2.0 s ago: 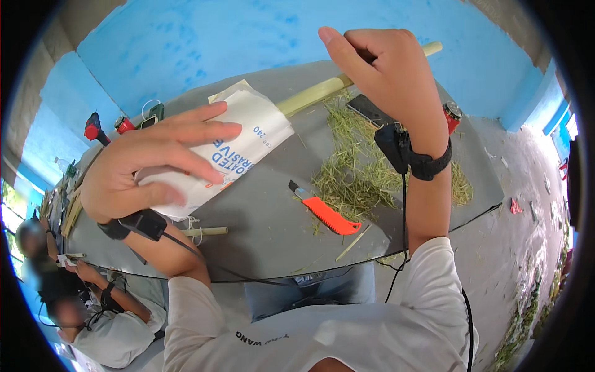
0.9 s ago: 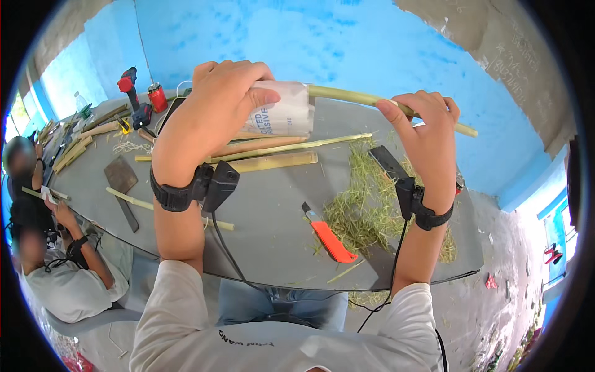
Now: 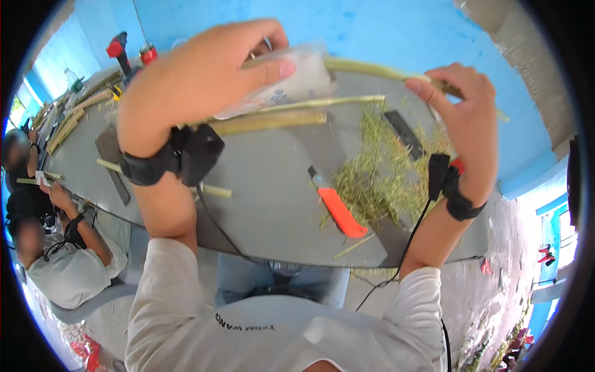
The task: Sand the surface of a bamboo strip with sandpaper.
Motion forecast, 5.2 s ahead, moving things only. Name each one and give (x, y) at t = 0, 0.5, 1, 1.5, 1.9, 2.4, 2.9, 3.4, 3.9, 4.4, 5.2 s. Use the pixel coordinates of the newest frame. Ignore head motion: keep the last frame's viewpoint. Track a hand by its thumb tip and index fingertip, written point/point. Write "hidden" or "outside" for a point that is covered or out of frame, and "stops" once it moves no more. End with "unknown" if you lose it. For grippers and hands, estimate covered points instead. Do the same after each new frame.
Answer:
pale green bamboo strip: (349, 66) (356, 67) (351, 64) (371, 56) (359, 56) (351, 50) (377, 68) (344, 52) (344, 34) (353, 63) (350, 62)
white-backed sandpaper sheet: (284, 86) (279, 92) (261, 80) (305, 66) (312, 59) (298, 61) (311, 81) (300, 63) (266, 59) (302, 90) (294, 86)
left hand: (283, 70)/(269, 56) (306, 78)/(282, 44) (279, 56)/(258, 44) (338, 26)/(317, 16) (341, 21)/(292, 41) (333, 14)/(279, 34) (334, 38)/(294, 44) (333, 21)/(283, 30) outside/(260, 16) (339, 49)/(300, 49) (328, 39)/(282, 51)
right hand: (408, 88)/(431, 87) (408, 86)/(421, 85) (416, 91)/(429, 90) (420, 55)/(437, 73) (401, 66)/(433, 63) (406, 66)/(439, 69) (353, 70)/(383, 72) (387, 61)/(407, 65) (432, 57)/(440, 70) (375, 59)/(395, 77) (407, 52)/(420, 85)

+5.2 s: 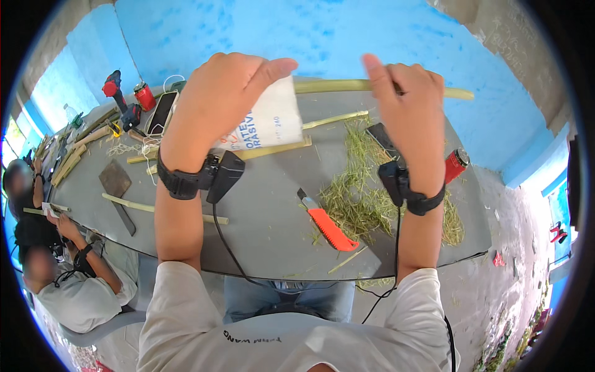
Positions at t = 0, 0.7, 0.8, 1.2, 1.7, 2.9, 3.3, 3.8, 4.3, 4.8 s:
pale green bamboo strip: (316, 86) (331, 86) (327, 80) (335, 81) (327, 68) (307, 221) (299, 218) (303, 214) (305, 215) (302, 226)
white-backed sandpaper sheet: (268, 116) (286, 116) (278, 111) (285, 114) (257, 100) (261, 255) (239, 259) (242, 253) (249, 252) (253, 259)
left hand: (291, 68)/(255, 84) (310, 71)/(270, 76) (300, 69)/(269, 77) (305, 68)/(273, 86) (285, 53)/(247, 77) (277, 235)/(260, 233) (254, 230)/(236, 235) (258, 228)/(241, 227) (270, 225)/(246, 229) (270, 233)/(247, 240)
right hand: (368, 65)/(388, 95) (394, 55)/(400, 85) (390, 56)/(398, 85) (397, 54)/(406, 86) (417, 53)/(424, 83) (388, 209)/(395, 218) (390, 211)/(393, 225) (391, 210)/(393, 222) (390, 209)/(392, 224) (391, 216)/(391, 231)

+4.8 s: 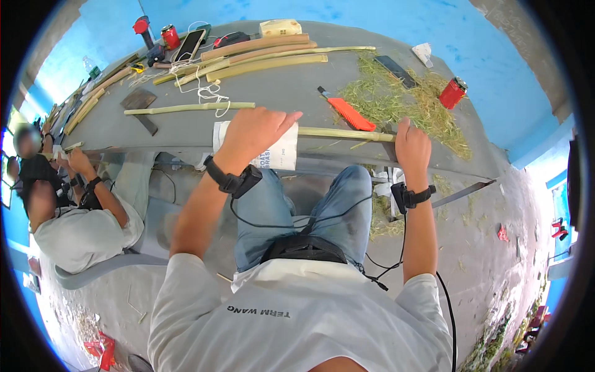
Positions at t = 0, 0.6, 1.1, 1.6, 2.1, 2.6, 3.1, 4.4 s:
pale green bamboo strip: (321, 132) (318, 134) (310, 128) (312, 135) (313, 133) (322, 150) (357, 180) (319, 131)
white-backed sandpaper sheet: (275, 149) (272, 150) (232, 139) (255, 150) (267, 146) (275, 148) (282, 141) (264, 145)
left hand: (295, 120)/(271, 130) (290, 120)/(266, 129) (242, 103)/(226, 121) (266, 117)/(243, 130) (278, 111)/(256, 129) (283, 111)/(260, 130) (278, 111)/(258, 129) (263, 119)/(246, 116)
right hand: (403, 120)/(404, 141) (401, 121)/(403, 143) (401, 120)/(404, 143) (400, 121)/(403, 144) (402, 121)/(406, 142) (414, 127)/(417, 147) (437, 132)/(439, 155) (447, 131)/(442, 111)

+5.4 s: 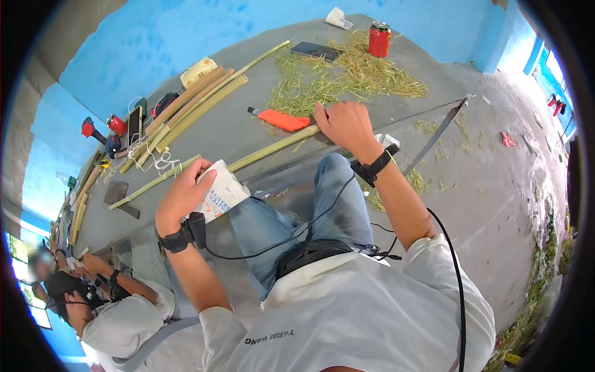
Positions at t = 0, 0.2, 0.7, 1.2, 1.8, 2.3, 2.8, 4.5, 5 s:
pale green bamboo strip: (265, 152) (265, 148) (282, 137) (267, 139) (266, 138) (288, 127) (279, 129) (274, 141) (280, 141)
white-backed sandpaper sheet: (219, 192) (217, 189) (256, 167) (237, 175) (231, 171) (255, 160) (244, 161) (229, 167) (251, 156)
left hand: (212, 171)/(207, 172) (211, 173)/(200, 176) (252, 143)/(241, 151) (227, 146)/(215, 167) (218, 146)/(212, 167) (246, 129)/(235, 145) (235, 135)/(226, 146) (224, 167)/(209, 164) (242, 145)/(227, 161)
right hand: (318, 107)/(335, 124) (318, 107)/(336, 124) (324, 108)/(339, 122) (325, 101)/(343, 115) (322, 102)/(341, 114) (327, 102)/(345, 113) (324, 102)/(343, 113) (321, 106)/(338, 120) (321, 107)/(337, 121)

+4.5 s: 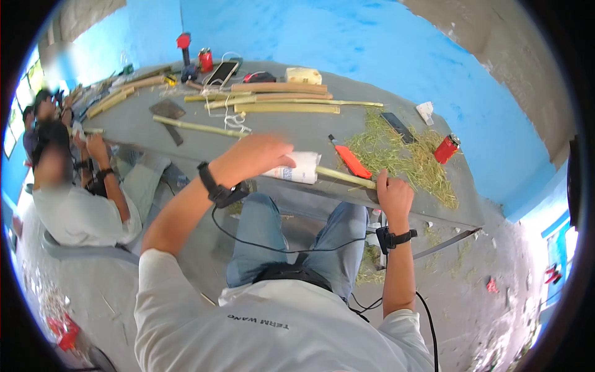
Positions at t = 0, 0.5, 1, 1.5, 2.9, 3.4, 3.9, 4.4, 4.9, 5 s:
pale green bamboo strip: (330, 173) (336, 176) (327, 162) (321, 158) (313, 168) (334, 180) (307, 171) (346, 177) (314, 167) (314, 170)
white-backed sandpaper sheet: (296, 167) (315, 172) (286, 161) (273, 152) (271, 159) (314, 179) (258, 157) (317, 173) (257, 151) (260, 156)
left hand: (292, 164)/(281, 154) (315, 159)/(294, 161) (295, 142)/(270, 149) (282, 137)/(262, 143) (273, 144)/(256, 147) (313, 164)/(289, 168) (255, 143)/(244, 146) (318, 159)/(297, 166) (256, 139)/(243, 146) (258, 140)/(243, 148)

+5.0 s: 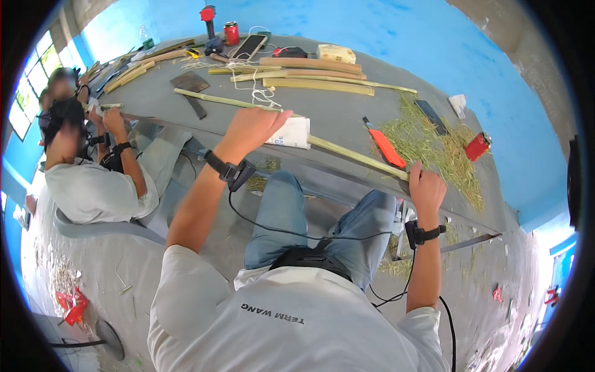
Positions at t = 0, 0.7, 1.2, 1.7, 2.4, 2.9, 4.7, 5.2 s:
pale green bamboo strip: (344, 152) (379, 49) (376, 68) (382, 82) (393, 91) (395, 100) (396, 97) (393, 90)
white-backed sandpaper sheet: (289, 132) (336, 41) (345, 59) (355, 73) (367, 89) (368, 87) (370, 92) (370, 95)
left hand: (288, 116)/(271, 123) (346, 18)/(316, 29) (352, 41)/(326, 48) (355, 55)/(337, 63) (361, 70)/(349, 72) (371, 71)/(348, 75) (376, 74)/(353, 78) (376, 75)/(356, 78)
right hand: (416, 161)/(418, 181) (449, 67)/(458, 92) (423, 70)/(435, 93) (429, 74)/(441, 97) (408, 81)/(431, 104) (418, 83)/(437, 107) (400, 84)/(419, 103) (416, 76)/(432, 99)

